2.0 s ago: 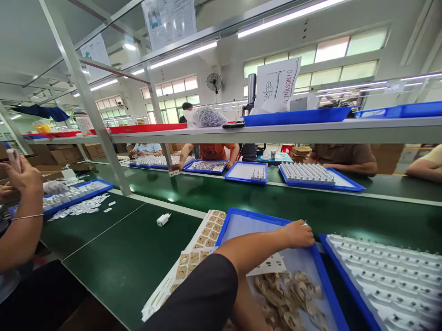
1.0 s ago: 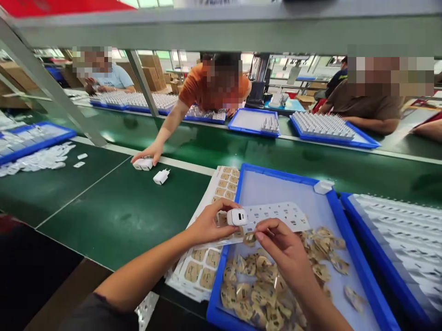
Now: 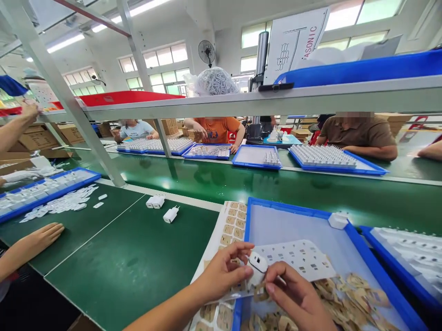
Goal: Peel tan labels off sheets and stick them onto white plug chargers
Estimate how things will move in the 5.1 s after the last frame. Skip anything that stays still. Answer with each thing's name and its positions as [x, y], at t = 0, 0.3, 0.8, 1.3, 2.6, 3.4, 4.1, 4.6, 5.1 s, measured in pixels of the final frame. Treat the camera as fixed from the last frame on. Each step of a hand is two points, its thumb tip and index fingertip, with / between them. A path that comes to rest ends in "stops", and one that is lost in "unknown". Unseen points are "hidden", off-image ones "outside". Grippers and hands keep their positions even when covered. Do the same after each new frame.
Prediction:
tan label: [260, 289] [264, 280] [262, 277] [261, 276] [259, 274] [257, 275] [254, 272] [256, 279] [253, 283]
left hand: [252, 269]/[254, 248] [253, 280]/[255, 254] [249, 282]/[258, 256] [254, 286]/[258, 257] [258, 285]/[255, 263] [256, 286]/[256, 264] [252, 280]/[251, 263] [254, 284]/[251, 275] [254, 286]/[256, 281]
right hand: [269, 276]/[269, 283] [270, 271]/[271, 273] [269, 268]/[269, 272] [270, 269]/[271, 272] [266, 268]/[268, 270] [262, 268]/[265, 269] [253, 280]/[254, 258] [255, 277]/[255, 265] [260, 275]/[256, 269]

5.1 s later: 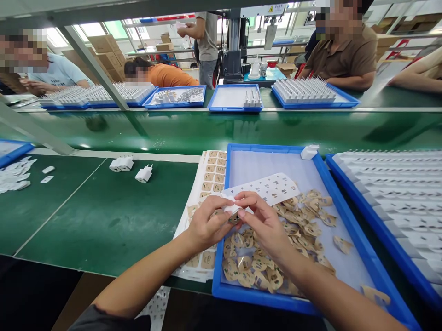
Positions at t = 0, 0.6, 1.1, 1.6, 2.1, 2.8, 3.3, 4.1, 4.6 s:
white plug charger: [233, 213] [237, 216] [235, 208] [175, 162] [152, 167] stops
partly used label sheet: [249, 191] [249, 191] [249, 191] [249, 191] [249, 191] [247, 197] [252, 200] [262, 196] hidden
left hand: [235, 219]/[236, 216] [238, 225]/[235, 214] [238, 219]/[232, 207] [177, 170]/[171, 162] [151, 176]/[143, 171] [224, 211]/[224, 194] [224, 211]/[227, 195] [308, 163]/[319, 143] [319, 157]/[327, 140]
right hand: [240, 211]/[236, 207] [244, 207]/[241, 205] [244, 222]/[238, 225] [257, 221]/[255, 228] [258, 230]/[256, 238] [230, 211]/[222, 206] [232, 206]/[229, 209] [230, 217]/[225, 217] unknown

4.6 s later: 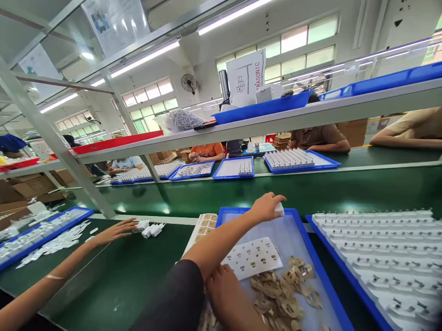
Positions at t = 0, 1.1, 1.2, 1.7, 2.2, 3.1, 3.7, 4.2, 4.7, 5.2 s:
white plug charger: [278, 210] [201, 261] [201, 262] [203, 265] [202, 265] [202, 266] [202, 267] [198, 267] [197, 272] [199, 272]
tan label: hidden hidden hidden [202, 264] [201, 265] [202, 266] [202, 267] [197, 268] [197, 273] [199, 275]
left hand: [281, 217]/[284, 203] [202, 273]/[197, 255] [200, 273]/[200, 253] [201, 276]/[200, 255] [203, 277]/[201, 256] [203, 274]/[201, 256] [203, 275]/[200, 258] [200, 274]/[193, 263] [200, 277]/[194, 268] [200, 279]/[195, 271]

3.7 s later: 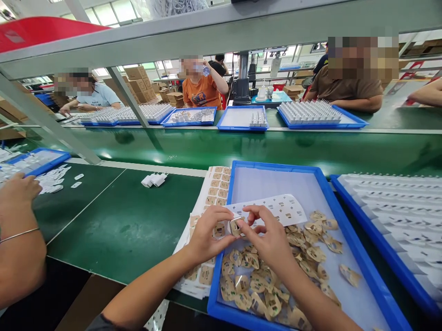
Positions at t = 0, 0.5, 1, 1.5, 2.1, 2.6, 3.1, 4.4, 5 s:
white plug charger: [236, 226] [234, 228] [235, 233] [237, 233] [235, 234] [235, 231] [219, 198] [168, 180] [168, 180]
tan label: [237, 227] [235, 230] [235, 235] [237, 236] [236, 237] [236, 234] [217, 201] hidden hidden
partly used label sheet: [254, 210] [254, 210] [254, 210] [254, 210] [254, 210] [254, 210] [254, 210] [213, 180] [179, 204]
blue tray of tan scraps: [287, 241] [287, 241] [287, 241] [287, 241] [287, 241] [287, 241] [287, 241] [287, 241] [285, 231]
left hand: [238, 234]/[236, 219] [236, 234]/[230, 225] [235, 236]/[234, 231] [236, 239]/[235, 235] [238, 240]/[235, 233] [241, 242]/[234, 229] [217, 206]/[214, 191] [180, 201]/[192, 188] [181, 217]/[182, 204]
right hand: [240, 221]/[242, 210] [241, 224]/[232, 218] [240, 226]/[233, 224] [241, 227]/[234, 226] [238, 228]/[233, 226] [243, 224]/[238, 224] [255, 241]/[264, 254] [285, 255]/[267, 232] [404, 314]/[397, 308]

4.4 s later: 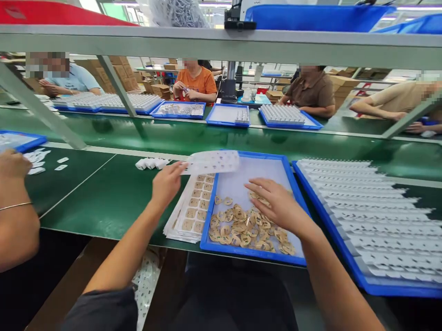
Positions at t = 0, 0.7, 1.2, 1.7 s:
partly used label sheet: [204, 164] [173, 185] [176, 182] [176, 182]
blue tray of tan scraps: [250, 204] [260, 203] [252, 204] [243, 205]
left hand: [179, 175]/[189, 165] [179, 187]/[179, 179] unknown
right hand: [254, 200]/[244, 187] [321, 236]/[321, 236] unknown

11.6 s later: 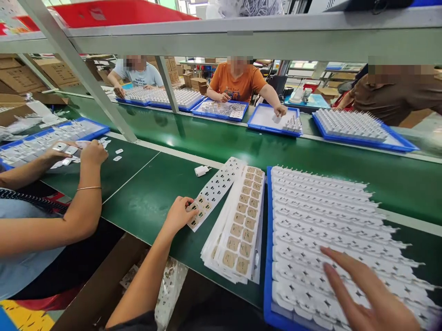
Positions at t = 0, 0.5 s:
partly used label sheet: [214, 191] [211, 255]
left hand: [197, 209]/[194, 202] [216, 243]/[217, 228]
right hand: [314, 273]/[308, 252] [238, 246]/[223, 238]

